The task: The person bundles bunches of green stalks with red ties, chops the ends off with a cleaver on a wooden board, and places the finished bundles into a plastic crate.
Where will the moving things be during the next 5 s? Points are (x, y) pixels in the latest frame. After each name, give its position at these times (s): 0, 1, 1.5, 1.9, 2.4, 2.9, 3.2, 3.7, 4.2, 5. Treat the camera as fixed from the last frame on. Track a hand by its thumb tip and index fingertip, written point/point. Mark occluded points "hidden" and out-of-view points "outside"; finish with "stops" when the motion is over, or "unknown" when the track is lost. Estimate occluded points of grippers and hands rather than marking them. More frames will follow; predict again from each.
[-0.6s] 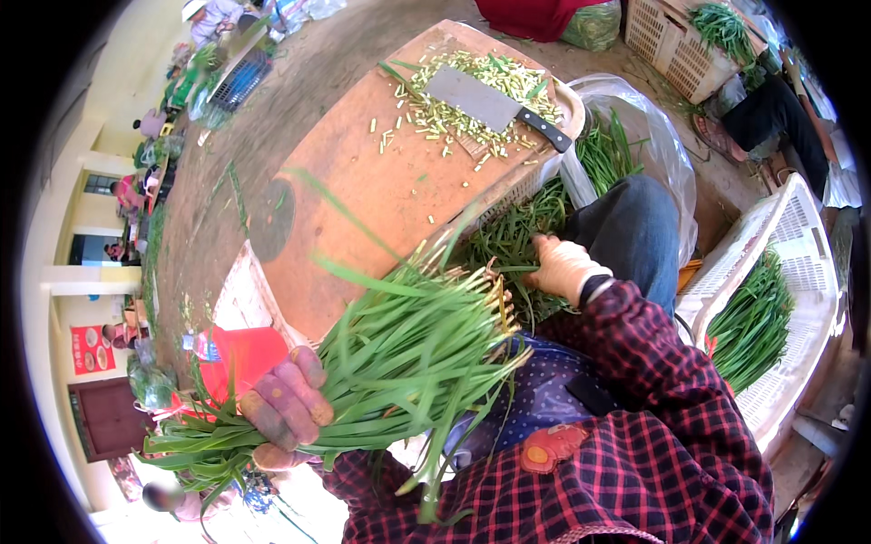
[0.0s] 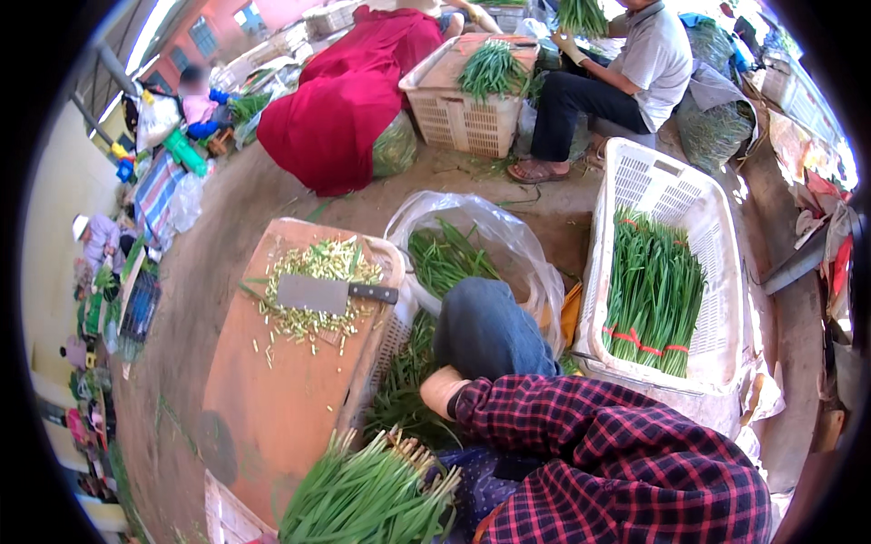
bunch of green stalks: (361, 503) (291, 463) (268, 464) (273, 467) (260, 457) (263, 449) (264, 445) (259, 441) (272, 441) (215, 391)
left hand: (259, 527)/(245, 504) (185, 474)/(212, 456) (182, 499)/(191, 480) (185, 493)/(193, 480) (171, 479)/(180, 468) (170, 447)/(186, 436) (170, 438)/(181, 428) (176, 453)/(189, 435) (184, 449)/(193, 431) (132, 367)/(164, 358)
right hand: (423, 407)/(422, 398) (382, 419)/(359, 435) (374, 443)/(358, 398) (375, 413)/(379, 403) (336, 456)/(338, 419) (345, 415)/(326, 421) (411, 442)/(387, 444) (397, 424)/(376, 384) (396, 442)/(398, 438) (426, 424)/(411, 409)

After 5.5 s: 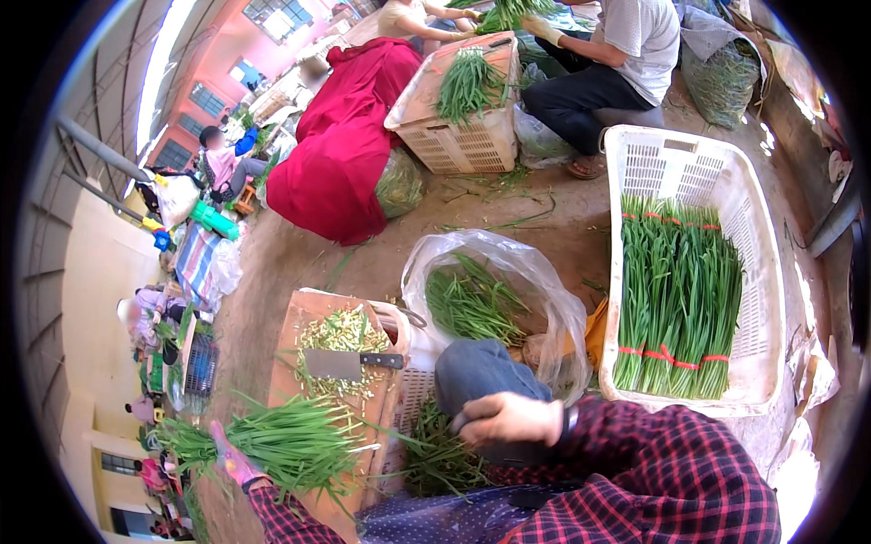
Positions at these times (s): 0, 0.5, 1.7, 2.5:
bunch of green stalks: (276, 441) (272, 448) (274, 444) (274, 422)
left hand: (209, 425)/(223, 423) (209, 430)/(227, 426) (214, 421)/(225, 417) (218, 392)/(239, 393)
right hand: (466, 437)/(458, 431) (769, 375)/(731, 368) (522, 363)/(516, 361) (527, 362)/(533, 354)

